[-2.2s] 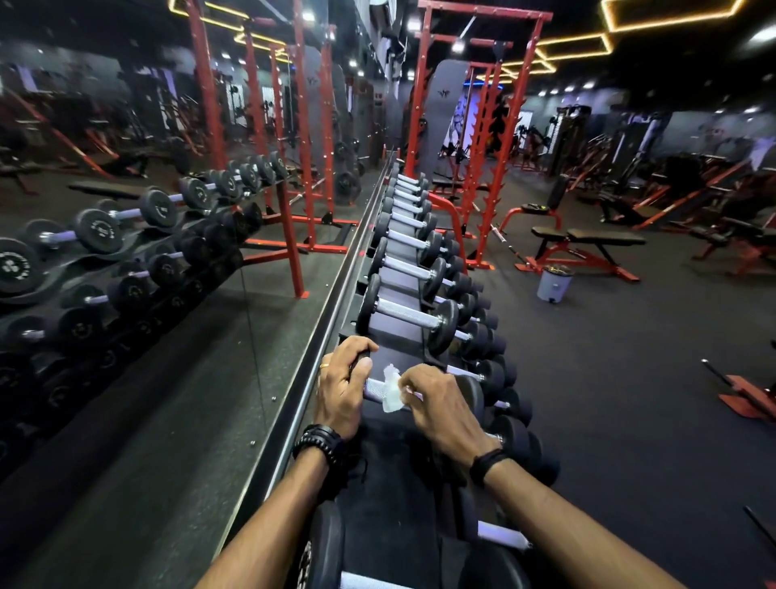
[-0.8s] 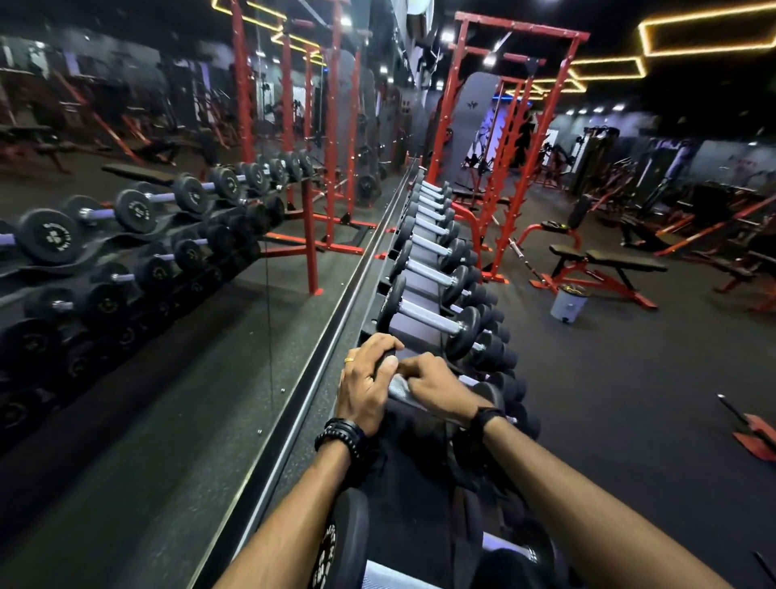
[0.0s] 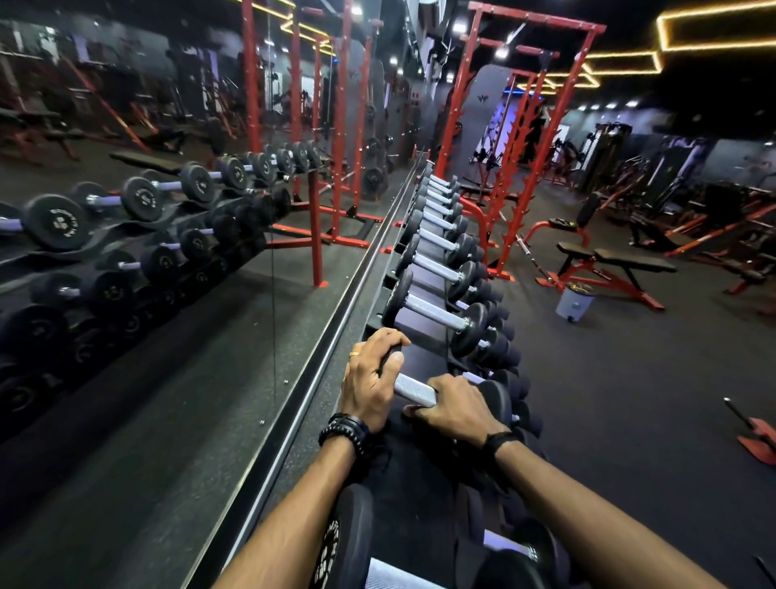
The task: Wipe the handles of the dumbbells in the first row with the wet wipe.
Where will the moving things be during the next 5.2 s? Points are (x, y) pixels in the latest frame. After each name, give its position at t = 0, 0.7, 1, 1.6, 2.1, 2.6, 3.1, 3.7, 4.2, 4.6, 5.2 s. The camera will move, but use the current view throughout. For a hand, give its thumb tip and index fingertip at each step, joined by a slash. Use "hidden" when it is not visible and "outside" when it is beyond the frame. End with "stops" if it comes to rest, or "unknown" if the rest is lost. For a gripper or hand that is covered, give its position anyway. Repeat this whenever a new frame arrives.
white wet wipe: (429, 400) (450, 413) (436, 406) (408, 391) (464, 416) hidden hidden hidden hidden (454, 410) (471, 382)
right hand: (407, 411)/(434, 408) (449, 419)/(451, 400) (408, 401)/(413, 387) (426, 394)/(420, 392) (473, 429)/(474, 424) (479, 425)/(475, 420) (454, 456)/(464, 410) (457, 419)/(454, 390) (454, 409)/(444, 386) (458, 407)/(451, 398) (477, 440)/(470, 427)

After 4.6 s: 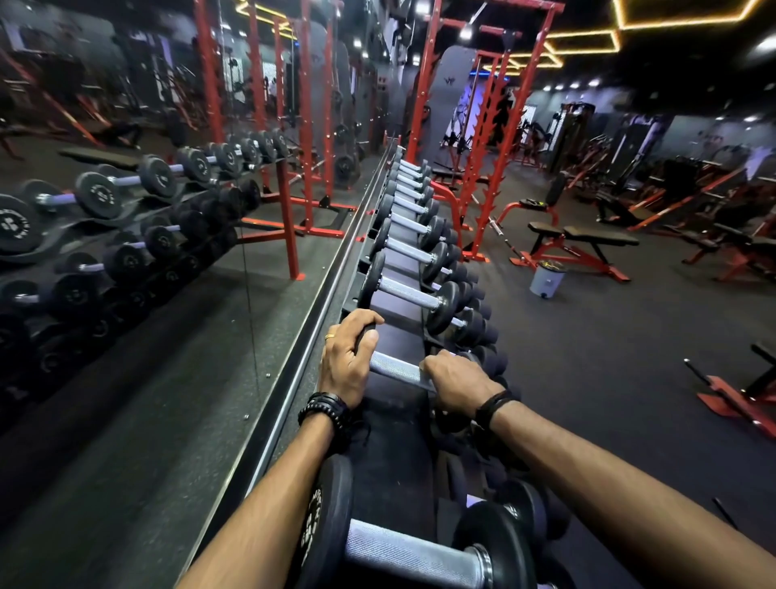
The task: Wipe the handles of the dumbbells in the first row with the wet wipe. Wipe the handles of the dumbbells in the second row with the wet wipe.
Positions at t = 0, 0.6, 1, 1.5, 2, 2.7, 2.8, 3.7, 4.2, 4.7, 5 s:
white wet wipe: (429, 383) (444, 355) (444, 356) (473, 364) (514, 375) outside outside (731, 371) outside (756, 322) (684, 294)
left hand: (372, 329)/(382, 324) (372, 330)/(382, 324) (371, 329)/(382, 325) (372, 329)/(382, 325) (387, 337)/(386, 315) (723, 475)/(682, 425) (768, 487)/(720, 438) (738, 389)/(660, 379) (772, 371)/(703, 365) (724, 351)/(675, 351) (665, 324)/(631, 327)
right hand: (433, 379)/(427, 372) (452, 408)/(446, 396) (440, 375)/(433, 369) (439, 367)/(433, 366) (521, 361)/(516, 347) outside outside (734, 367)/(736, 359) outside (754, 314)/(755, 308) (682, 289)/(684, 284)

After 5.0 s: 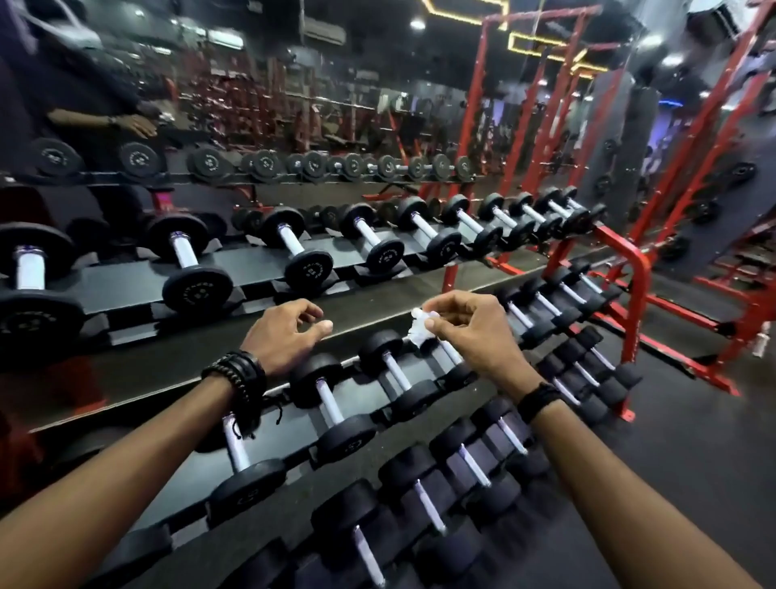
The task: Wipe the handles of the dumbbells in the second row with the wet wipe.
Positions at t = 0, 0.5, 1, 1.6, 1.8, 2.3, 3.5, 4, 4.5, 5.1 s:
white wet wipe: (421, 327) (395, 281) (383, 243) (339, 232) (319, 233) (297, 266) (315, 260) (296, 264) (293, 265) (296, 257)
left hand: (332, 324)/(325, 321) (309, 313)/(293, 311) (321, 294)/(301, 289) (273, 255)/(252, 242) (264, 253)/(246, 241) stops
right hand: (427, 321)/(423, 311) (398, 279)/(394, 270) (382, 238)/(382, 234) (341, 230)/(343, 227) (322, 230)/(324, 226) (298, 267)/(310, 262) (321, 266)/(307, 265) (297, 253)/(299, 253) (288, 233)/(295, 252) (283, 235)/(290, 253)

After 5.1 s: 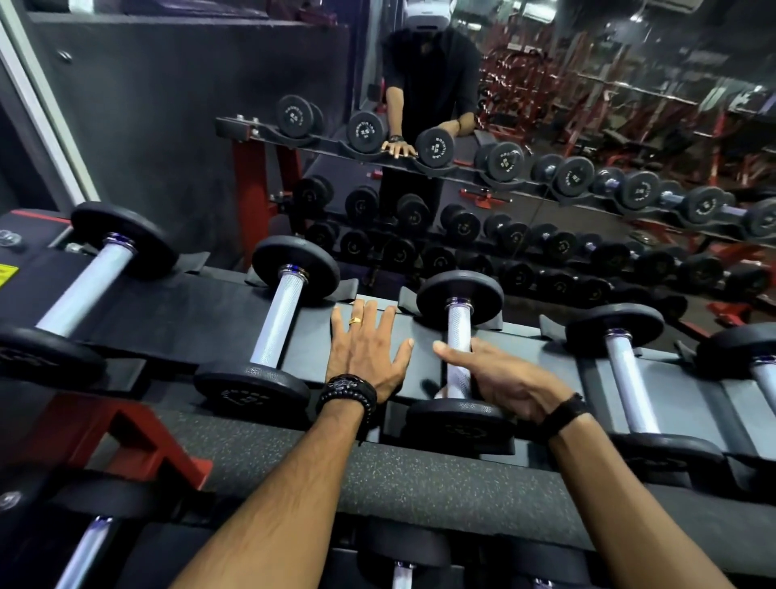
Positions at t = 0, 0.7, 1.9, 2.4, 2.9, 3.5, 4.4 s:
white wet wipe: (444, 391) (429, 394) (455, 376) (454, 367) (473, 356) (477, 324) (479, 332)
right hand: (435, 346)/(442, 363) (419, 365)/(435, 357) (462, 401)/(474, 388) (458, 381)/(468, 384) (461, 372)/(471, 370) (471, 318)/(480, 316) (478, 342)/(473, 331)

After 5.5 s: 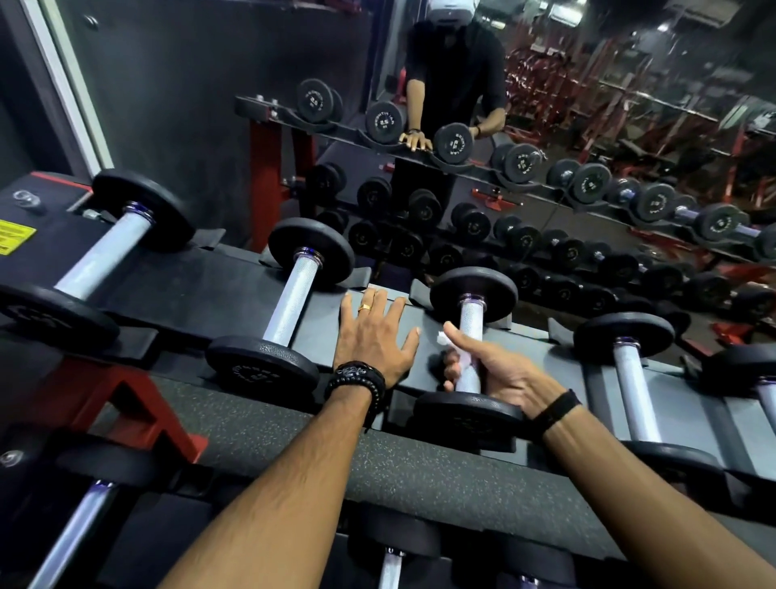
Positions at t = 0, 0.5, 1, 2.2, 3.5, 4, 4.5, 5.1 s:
white wet wipe: (450, 345) (463, 370) (465, 374) (487, 370) (475, 302) (472, 304) (473, 302) (487, 314)
right hand: (438, 332)/(450, 350) (446, 385)/(458, 382) (459, 381)/(503, 394) (495, 389)/(492, 372) (484, 302)/(480, 301) (488, 302)/(482, 304) (484, 305)/(480, 307) (476, 330)/(468, 318)

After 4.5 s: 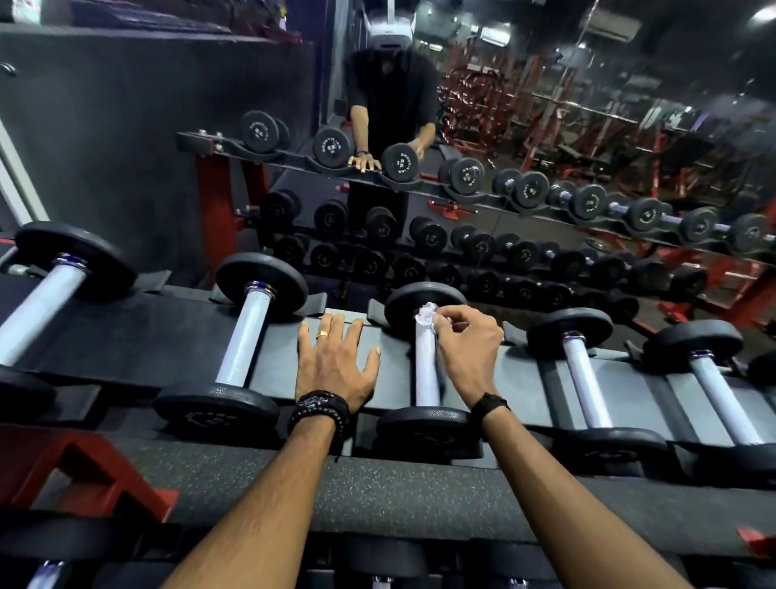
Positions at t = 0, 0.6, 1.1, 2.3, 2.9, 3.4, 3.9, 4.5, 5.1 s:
white wet wipe: (427, 316) (441, 326) (413, 325) (521, 395) (694, 440) (760, 446) (712, 415) (569, 413) (579, 409)
left hand: (375, 348)/(354, 321) (375, 347)/(354, 319) (375, 345)/(354, 318) (384, 359)/(364, 328) (615, 424)/(550, 347) (571, 440)/(539, 393) (542, 379)/(511, 350) (539, 353)/(507, 317) (542, 355)/(499, 334)
right hand: (438, 317)/(434, 320) (433, 342)/(424, 332) (400, 332)/(402, 328) (522, 390)/(516, 406) (697, 428)/(696, 434) (770, 432)/(756, 431) (704, 416)/(715, 419) (575, 427)/(597, 417) (595, 428)/(601, 425)

